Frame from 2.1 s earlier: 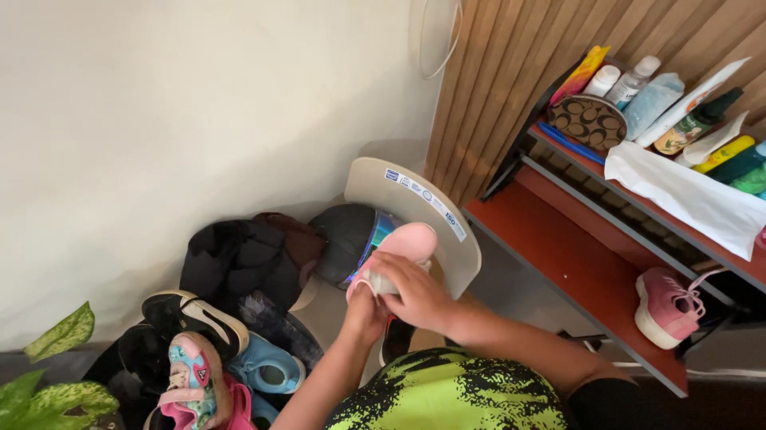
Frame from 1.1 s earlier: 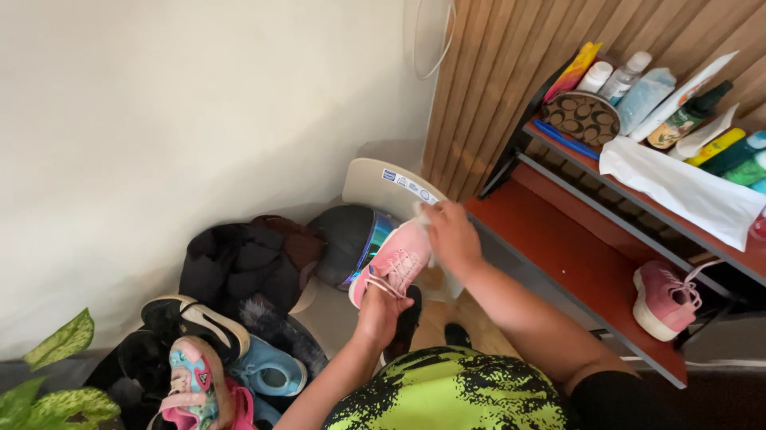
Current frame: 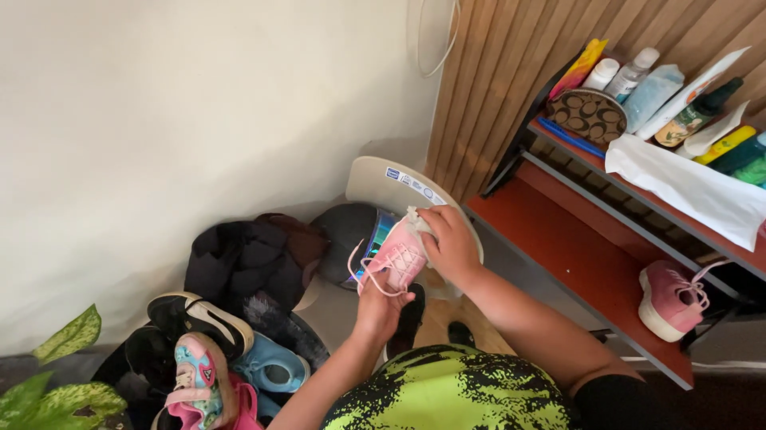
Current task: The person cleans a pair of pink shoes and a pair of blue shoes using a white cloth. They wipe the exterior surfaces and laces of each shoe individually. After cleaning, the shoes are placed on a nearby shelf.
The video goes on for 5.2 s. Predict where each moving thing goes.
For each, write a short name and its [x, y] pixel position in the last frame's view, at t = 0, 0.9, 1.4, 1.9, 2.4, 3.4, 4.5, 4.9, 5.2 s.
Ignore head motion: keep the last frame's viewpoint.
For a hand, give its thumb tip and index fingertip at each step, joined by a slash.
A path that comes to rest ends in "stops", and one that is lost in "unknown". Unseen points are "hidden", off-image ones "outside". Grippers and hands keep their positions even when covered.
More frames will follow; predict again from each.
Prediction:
pink lace-up sneaker: [395, 254] [399, 251] [411, 263] [447, 261] [496, 336] outside outside outside outside
white cleaning cloth: [418, 223] [431, 206] [431, 241] [430, 292] [500, 405] outside outside outside outside
left hand: [389, 271]/[394, 266] [382, 271]/[386, 280] [398, 277]/[406, 280] [417, 283]/[429, 286] [448, 352]/[478, 348] outside outside outside outside
right hand: [421, 235]/[416, 212] [436, 219]/[433, 197] [436, 251]/[435, 231] [421, 298]/[418, 284] [500, 367]/[495, 338] outside outside outside outside

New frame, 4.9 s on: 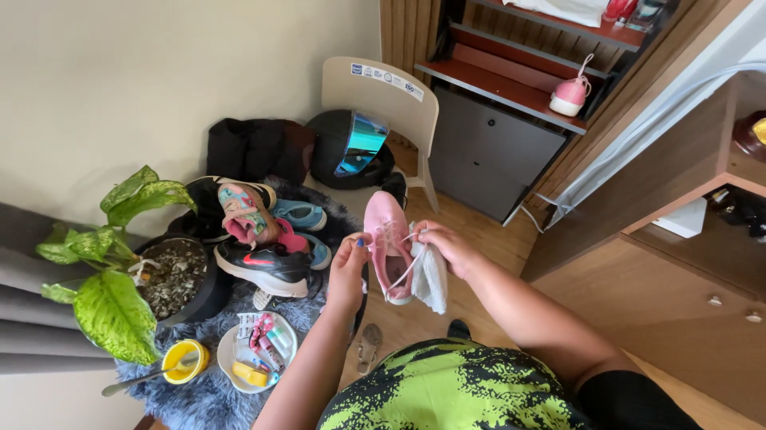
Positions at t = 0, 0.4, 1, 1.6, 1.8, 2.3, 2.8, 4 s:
pink lace-up sneaker: [389, 248] [387, 253] [404, 255] [395, 260] [390, 264] [398, 298] [393, 267] [399, 267]
white cleaning cloth: [430, 274] [432, 274] [438, 282] [431, 282] [427, 286] [434, 299] [427, 290] [431, 295]
left hand: [363, 241]/[365, 256] [352, 235]/[358, 252] [373, 239]/[387, 239] [388, 254]/[395, 242] [387, 260]/[387, 249] [392, 275]/[383, 265] [386, 267]/[393, 257] [402, 267]/[392, 267]
right hand: [418, 240]/[411, 238] [419, 238]/[414, 237] [413, 244]/[413, 234] [406, 246]/[404, 234] [396, 253]/[398, 237] [388, 278]/[391, 262] [399, 259]/[400, 245] [388, 263]/[395, 255]

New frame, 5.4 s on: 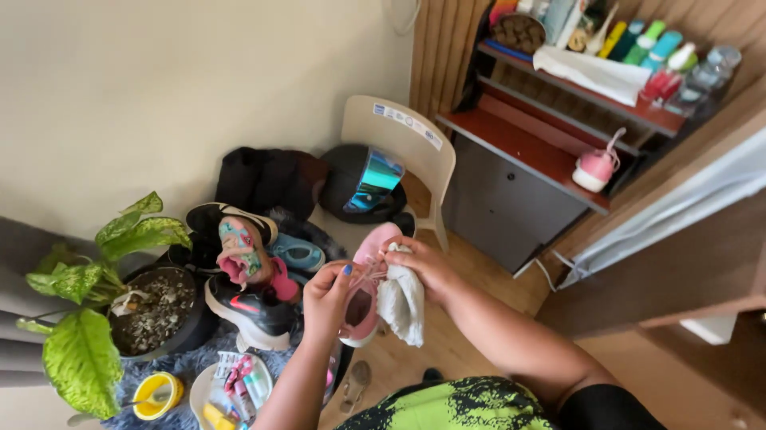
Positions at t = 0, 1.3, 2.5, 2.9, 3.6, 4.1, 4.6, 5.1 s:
pink lace-up sneaker: [366, 282] [302, 306] [300, 292] [300, 290] [313, 298] [307, 280] [335, 267] [327, 276]
white cleaning cloth: [402, 300] [327, 315] [337, 331] [329, 330] [347, 352] [342, 345] [357, 297] [357, 306]
left hand: [352, 270]/[358, 280] [302, 289]/[293, 267] [305, 296]/[302, 293] [302, 297]/[297, 295] [294, 298]/[293, 295] [313, 314]/[281, 267] [334, 326]/[318, 275] [323, 309]/[304, 254]
right hand: [386, 256]/[385, 247] [304, 288]/[304, 267] [313, 304]/[314, 289] [309, 289]/[315, 280] [326, 307]/[336, 297] [318, 306]/[329, 279] [307, 317]/[295, 286] [342, 296]/[351, 275]

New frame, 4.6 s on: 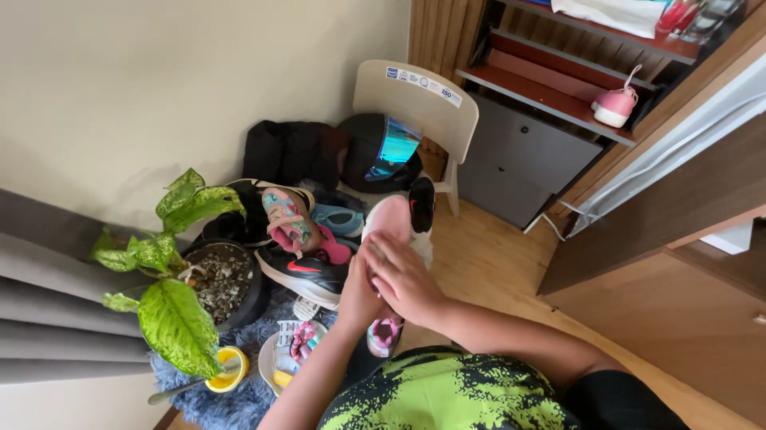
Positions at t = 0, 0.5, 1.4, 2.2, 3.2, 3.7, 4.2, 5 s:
pink lace-up sneaker: [387, 227] [380, 236] [409, 229] [408, 255] [434, 207] [550, 150] [597, 106] [575, 106]
pink lace-up sneaker: [615, 106] [615, 106] [615, 106] [615, 106] [615, 106] [615, 106] [615, 106] [606, 119]
white cleaning cloth: [420, 250] [411, 263] [438, 232] [417, 208] [464, 271] [555, 236] [591, 178] [601, 165]
left hand: [394, 283]/[371, 236] [386, 267]/[357, 217] [400, 288]/[383, 262] [412, 300]/[404, 308] [449, 251]/[443, 252] [553, 208]/[551, 199] [600, 165]/[597, 133] [569, 141]/[563, 130]
right hand: [372, 276]/[359, 246] [398, 254]/[398, 235] [417, 217]/[425, 214] [420, 210]/[407, 183] [457, 259]/[454, 223] [542, 231]/[550, 183] [567, 175]/[599, 139] [603, 134]/[606, 139]

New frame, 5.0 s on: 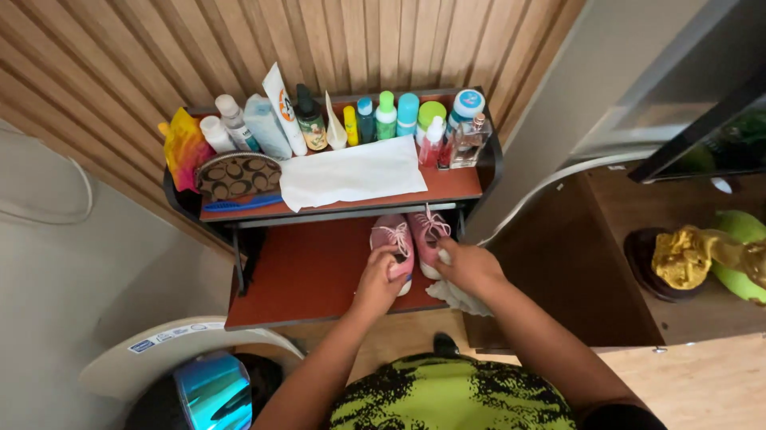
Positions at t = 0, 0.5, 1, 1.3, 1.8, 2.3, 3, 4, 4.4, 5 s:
pink lace-up sneaker: [391, 245] [398, 244] [397, 240] [394, 239] [405, 237] [403, 249] stops
white cleaning cloth: [455, 295] [456, 302] [454, 301] [453, 298] [432, 281] [431, 330] outside outside outside outside
left hand: [409, 277]/[395, 268] [416, 271]/[404, 263] [417, 269]/[408, 254] [419, 270]/[406, 240] [423, 284]/[411, 246] [433, 336]/[414, 287] outside outside outside outside
right hand: [437, 261]/[441, 250] [437, 269]/[446, 261] [438, 268]/[446, 257] [441, 269]/[445, 250] [433, 279]/[436, 250] [441, 331]/[418, 289] outside outside outside outside

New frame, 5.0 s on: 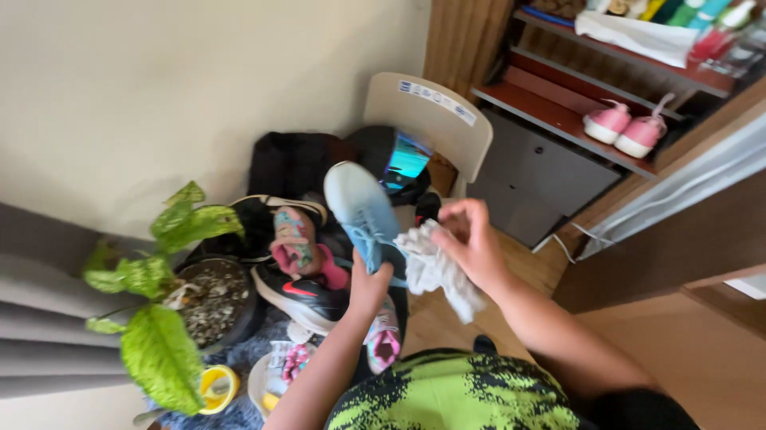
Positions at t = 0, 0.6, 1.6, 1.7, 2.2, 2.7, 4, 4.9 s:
white cleaning cloth: [438, 268] [548, 199] [537, 196] [532, 205] [516, 213] [514, 217] [450, 246] [484, 237]
light blue sneaker: [361, 215] [447, 214] [488, 198] [479, 202] [467, 211] [464, 214] [426, 256] [471, 219]
left hand: [389, 268]/[370, 242] [441, 253]/[426, 228] [461, 254]/[457, 230] [454, 249]/[437, 223] [454, 247]/[424, 228] [433, 237]/[426, 230] [441, 275]/[447, 272] [455, 258]/[444, 208]
right hand: [433, 236]/[451, 210] [568, 157]/[580, 150] [518, 187]/[550, 173] [510, 192]/[545, 178] [501, 204]/[529, 189] [503, 208]/[527, 194] [444, 263]/[431, 248] [472, 218]/[495, 187]

